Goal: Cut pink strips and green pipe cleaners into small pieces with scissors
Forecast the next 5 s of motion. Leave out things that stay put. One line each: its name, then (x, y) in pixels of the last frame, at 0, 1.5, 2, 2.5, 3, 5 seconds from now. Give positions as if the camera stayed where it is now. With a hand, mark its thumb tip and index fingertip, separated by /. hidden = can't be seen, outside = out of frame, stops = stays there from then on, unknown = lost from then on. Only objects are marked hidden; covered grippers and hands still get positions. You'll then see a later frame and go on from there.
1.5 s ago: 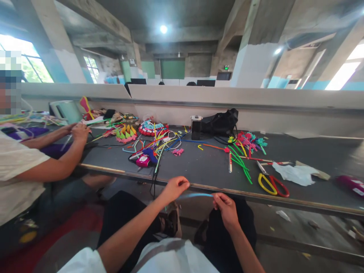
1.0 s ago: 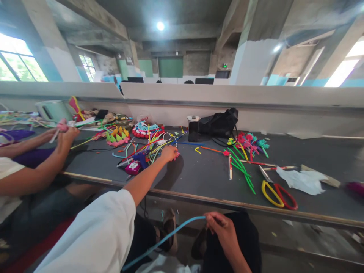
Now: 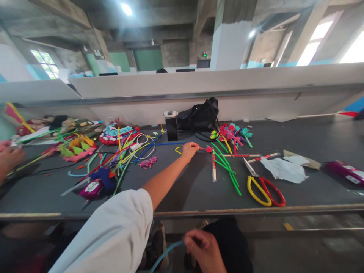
light blue pipe cleaner: (165, 253) (177, 238) (144, 268) (135, 272) outside hidden
left hand: (199, 148)/(200, 148) (171, 244)/(176, 241) (151, 260)/(154, 263) (140, 258)/(145, 257) outside unknown
right hand: (185, 237)/(184, 248) (198, 241)/(194, 241) (184, 245)/(183, 245) (168, 264)/(168, 266) (165, 260)/(167, 263) (180, 179)/(179, 184)

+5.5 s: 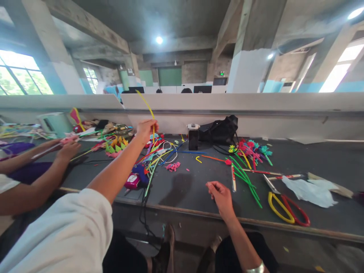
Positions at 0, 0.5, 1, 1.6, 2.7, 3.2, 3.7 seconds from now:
long yellow pipe cleaner: (151, 112) (187, 227) (160, 261) (194, 196) (196, 193) stops
left hand: (157, 123)/(159, 124) (180, 247)/(180, 251) (174, 251)/(176, 253) (144, 167)/(140, 163) stops
right hand: (209, 183)/(207, 187) (211, 219)/(202, 208) (195, 224)/(187, 221) (216, 207)/(214, 204) stops

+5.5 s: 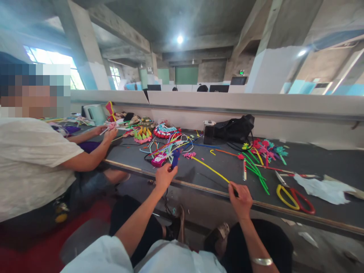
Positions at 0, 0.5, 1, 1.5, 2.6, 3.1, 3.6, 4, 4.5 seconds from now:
long yellow pipe cleaner: (214, 171) (233, 165) (237, 163) (234, 165) (232, 165) (237, 163) (237, 164) (222, 194) (200, 203)
blue hot glue gun: (175, 159) (212, 172) (213, 174) (214, 173) (214, 174) (218, 175) (232, 172) stops
left hand: (176, 167)/(173, 170) (206, 179)/(203, 175) (205, 179)/(206, 173) (206, 179)/(207, 174) (206, 181)/(209, 169) (213, 180)/(213, 176) (235, 182)/(230, 177) (210, 186)/(216, 179) (203, 204)/(203, 212)
right hand: (230, 186)/(229, 184) (250, 187)/(249, 187) (249, 187)/(249, 186) (249, 187)/(247, 186) (248, 188)/(247, 187) (250, 189)/(250, 187) (251, 190)/(250, 189) (243, 213)/(240, 209) (230, 207)/(227, 203)

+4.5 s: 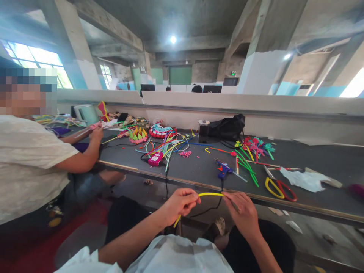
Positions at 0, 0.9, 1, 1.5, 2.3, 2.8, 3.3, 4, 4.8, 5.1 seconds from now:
long yellow pipe cleaner: (197, 196) (191, 198) (191, 199) (189, 203) (194, 199) (203, 203) (192, 209) (188, 225) (198, 233) (200, 235)
left hand: (200, 196)/(200, 204) (202, 189)/(204, 192) (201, 185)/(203, 187) (197, 178)/(200, 183) (201, 187)/(202, 186) (206, 203)/(209, 205) (201, 200)/(206, 198) (206, 215)/(205, 220) (204, 230)/(203, 241) (206, 236)/(199, 241)
right hand: (224, 198)/(221, 195) (218, 195)/(212, 191) (214, 198)/(207, 194) (207, 198)/(200, 197) (196, 213)/(191, 219) (213, 208)/(209, 214) (203, 205)/(200, 211) (207, 219)/(202, 217) (205, 232)/(199, 231) (204, 235)/(201, 236)

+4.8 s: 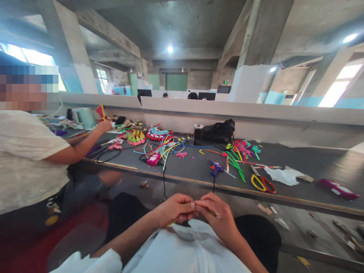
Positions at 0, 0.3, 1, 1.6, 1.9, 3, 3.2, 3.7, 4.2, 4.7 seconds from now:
long yellow pipe cleaner: (192, 208) (194, 209) (195, 214) (183, 212) (183, 211) (178, 205) (194, 210) (202, 185) (184, 204) (199, 203)
left hand: (197, 204)/(196, 215) (198, 208)/(193, 215) (201, 211)/(195, 224) (199, 214)/(195, 220) (197, 215)/(191, 223) (197, 210)/(194, 215) (199, 214)/(196, 218) (204, 180)/(205, 187) (205, 199)/(200, 201) (207, 201)/(204, 206)
right hand: (197, 207)/(193, 207) (197, 209)/(195, 210) (199, 213)/(199, 219) (200, 211)/(201, 218) (199, 213)/(199, 218) (200, 209)/(199, 213) (201, 211)/(201, 217) (211, 186)/(210, 190) (208, 199)/(205, 203) (209, 201)/(206, 204)

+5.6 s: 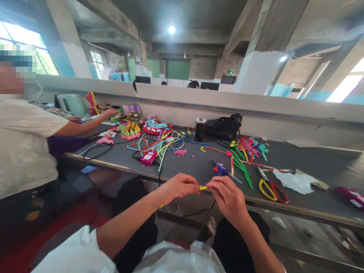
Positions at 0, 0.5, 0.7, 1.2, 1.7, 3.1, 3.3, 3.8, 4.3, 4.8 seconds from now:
long yellow pipe cleaner: (198, 189) (198, 151) (195, 153) (190, 152) (193, 155) (199, 154) (200, 154) (198, 151) (199, 153) (199, 156)
left hand: (203, 188)/(201, 194) (201, 150)/(200, 155) (201, 150)/(199, 154) (197, 150)/(197, 153) (200, 152)/(198, 155) (200, 156)/(199, 158) (199, 156)/(199, 159) (198, 150)/(198, 154) (197, 153)/(200, 155) (198, 157)/(200, 160)
right hand: (212, 187)/(207, 188) (209, 149)/(206, 149) (207, 148)/(205, 148) (203, 149)/(202, 149) (204, 152)/(203, 152) (204, 151)/(203, 153) (204, 151)/(202, 153) (200, 153)/(198, 154) (201, 155)/(199, 157) (203, 152)/(202, 155)

